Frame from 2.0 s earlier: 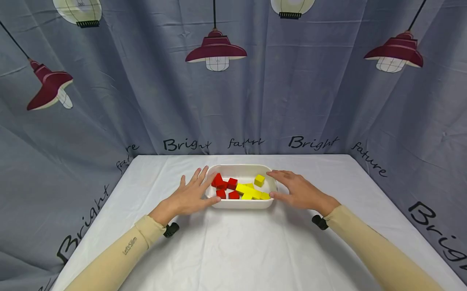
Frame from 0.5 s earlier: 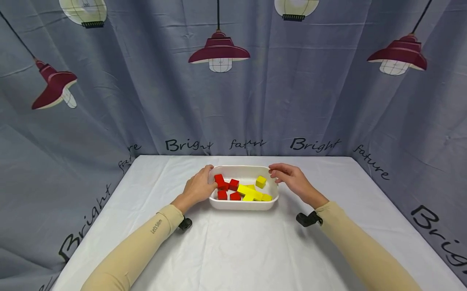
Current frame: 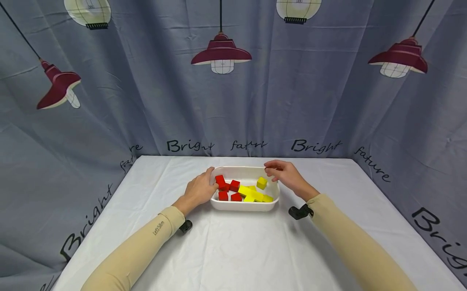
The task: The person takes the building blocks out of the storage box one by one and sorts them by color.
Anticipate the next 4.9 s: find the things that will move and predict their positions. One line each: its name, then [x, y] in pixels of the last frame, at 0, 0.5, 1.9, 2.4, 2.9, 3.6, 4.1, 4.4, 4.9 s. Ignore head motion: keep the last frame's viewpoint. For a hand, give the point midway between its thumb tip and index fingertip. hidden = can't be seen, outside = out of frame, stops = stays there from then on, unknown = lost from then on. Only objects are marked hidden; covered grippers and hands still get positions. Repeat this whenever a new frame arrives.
small yellow cube: [262, 183] [262, 183] [249, 183] [249, 182] [248, 182] [248, 183] [249, 182] [251, 178] [263, 164]
right hand: [271, 167] [265, 171] [253, 180] [254, 180] [254, 183] [254, 183] [255, 182] [257, 178] [270, 164]

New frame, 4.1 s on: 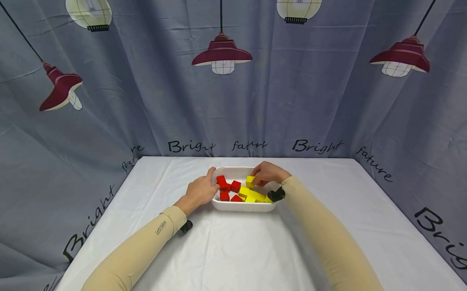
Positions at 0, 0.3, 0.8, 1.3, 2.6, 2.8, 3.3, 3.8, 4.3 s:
small yellow cube: [250, 182] [252, 178] [264, 165] [273, 161] [283, 170] stops
right hand: [256, 182] [258, 178] [271, 165] [281, 161] [291, 173] [290, 173] [292, 176] stops

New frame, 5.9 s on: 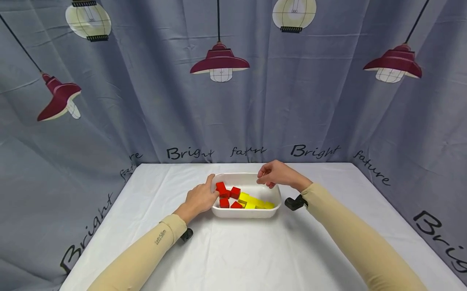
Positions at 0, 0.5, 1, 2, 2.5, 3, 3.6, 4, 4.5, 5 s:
long yellow block: [252, 200] [252, 200] [252, 200] [252, 200] [251, 198] [252, 197] [251, 195] [251, 191] [258, 181] [265, 172]
right hand: [264, 181] [254, 182] [250, 183] [250, 196] [249, 193] [250, 192] [251, 188] [253, 183] [260, 172] [270, 164]

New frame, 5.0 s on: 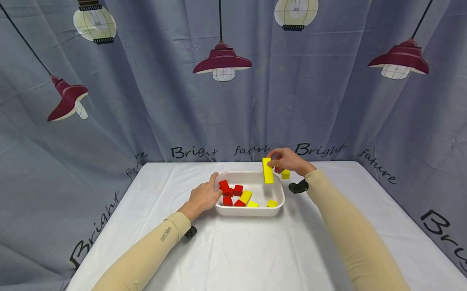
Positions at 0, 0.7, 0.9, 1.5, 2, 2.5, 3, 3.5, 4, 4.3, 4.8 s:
long yellow block: [268, 171] [282, 164] [287, 164] [297, 165] [303, 169] [306, 176] [306, 179] [305, 178] [302, 176] stops
right hand: [273, 163] [292, 157] [298, 157] [311, 161] [317, 166] [322, 175] [321, 180] [319, 179] [315, 177] stops

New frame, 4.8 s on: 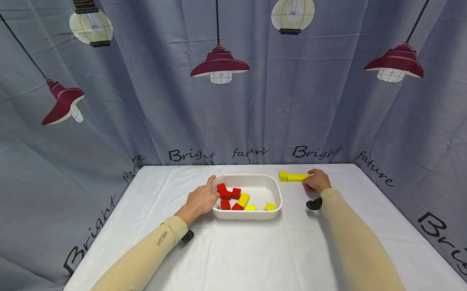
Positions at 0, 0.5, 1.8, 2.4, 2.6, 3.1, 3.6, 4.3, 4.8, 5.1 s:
right hand: [313, 178] [313, 172] [296, 170] [289, 174] [286, 175] [275, 180] [267, 186] [263, 197] [268, 205] [269, 206]

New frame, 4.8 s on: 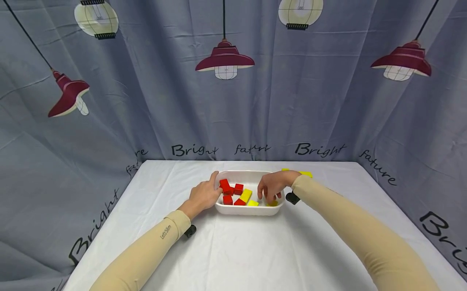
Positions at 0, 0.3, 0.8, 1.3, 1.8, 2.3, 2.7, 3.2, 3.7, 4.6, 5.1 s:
small yellow cube: [272, 203] [272, 203] [270, 202] [264, 200] [259, 196] [257, 193] [257, 193] [254, 192] [255, 191] [260, 183] [269, 176]
right hand: [270, 202] [272, 203] [270, 200] [265, 197] [263, 193] [261, 191] [259, 191] [260, 191] [261, 192] [266, 183] [276, 176]

